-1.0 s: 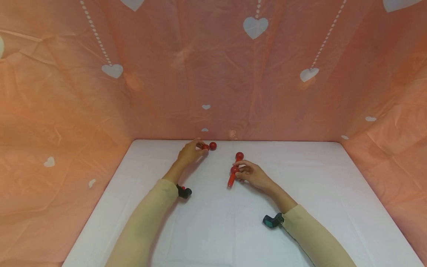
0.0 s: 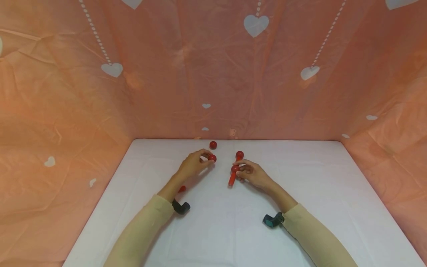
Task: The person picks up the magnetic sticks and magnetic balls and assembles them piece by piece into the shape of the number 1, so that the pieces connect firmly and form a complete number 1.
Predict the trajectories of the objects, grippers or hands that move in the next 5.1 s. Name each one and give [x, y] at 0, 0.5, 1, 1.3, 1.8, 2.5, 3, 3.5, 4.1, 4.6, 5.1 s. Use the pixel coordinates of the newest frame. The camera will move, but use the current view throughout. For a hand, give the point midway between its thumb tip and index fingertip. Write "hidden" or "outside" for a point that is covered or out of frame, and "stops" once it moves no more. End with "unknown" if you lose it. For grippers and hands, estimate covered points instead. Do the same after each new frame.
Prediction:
red magnetic ball: [212, 158] [215, 165] [218, 172] [218, 177] [221, 183] [225, 189] stops
left hand: [211, 159] [213, 167] [215, 174] [216, 178] [218, 184] [222, 190] [224, 191] [226, 191] [226, 190] [226, 190] [221, 189]

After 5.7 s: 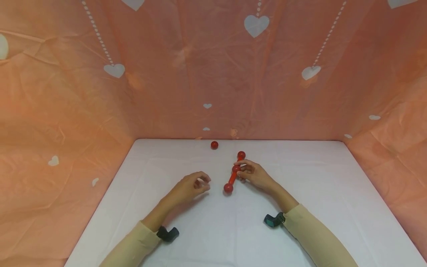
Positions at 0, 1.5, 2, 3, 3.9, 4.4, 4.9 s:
red magnetic stick: [179, 189] [179, 189] [180, 189] [180, 188] [190, 187] [199, 191] [208, 193]
left hand: [207, 186] [177, 188] [177, 189] [177, 191] [187, 191] [197, 194] [205, 197]

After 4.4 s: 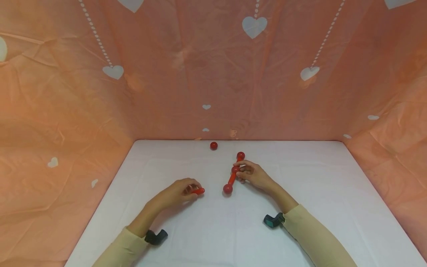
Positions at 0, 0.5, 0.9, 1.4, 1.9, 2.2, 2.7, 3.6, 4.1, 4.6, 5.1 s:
red magnetic stick: [198, 191] [207, 194] [213, 197] [218, 199] [220, 199] [221, 199] [222, 200] [224, 199] [224, 199] [223, 201] [222, 203]
left hand: [196, 195] [205, 198] [210, 201] [215, 203] [217, 204] [218, 203] [219, 204] [221, 202] [221, 203] [220, 202] [213, 191]

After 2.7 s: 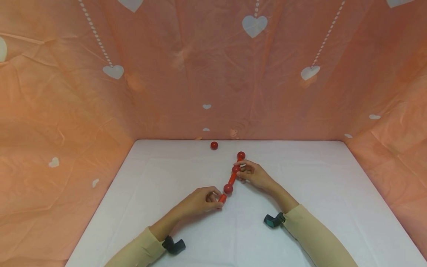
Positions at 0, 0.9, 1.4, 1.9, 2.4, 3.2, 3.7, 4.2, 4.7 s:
left hand: [220, 204] [222, 202] [222, 203] [220, 202] [214, 190] [211, 176] [210, 166] [208, 156] [209, 151]

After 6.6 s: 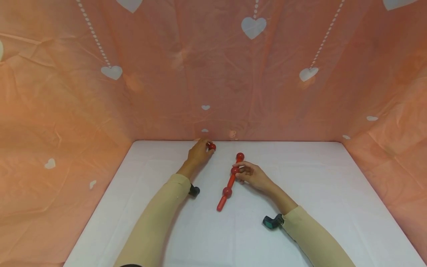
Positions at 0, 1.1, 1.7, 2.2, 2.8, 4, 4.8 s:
red magnetic ball: [212, 148] [209, 154] [207, 165] [204, 174] [201, 179] [204, 196] [205, 205]
left hand: [210, 147] [208, 155] [206, 167] [203, 176] [200, 181] [202, 198] [203, 207]
right hand: [232, 171] [232, 172] [232, 171] [232, 172] [232, 172] [231, 173] [226, 178]

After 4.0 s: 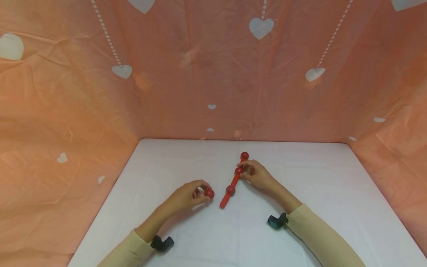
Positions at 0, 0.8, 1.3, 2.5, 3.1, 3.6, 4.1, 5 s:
red magnetic ball: [209, 194] [210, 203] [212, 207] [213, 209] [215, 211] [217, 210] stops
left hand: [207, 196] [208, 205] [210, 208] [212, 210] [213, 212] [214, 212] stops
right hand: [236, 172] [231, 177] [226, 191] [223, 199] [223, 199] [224, 199] [224, 197] [230, 191]

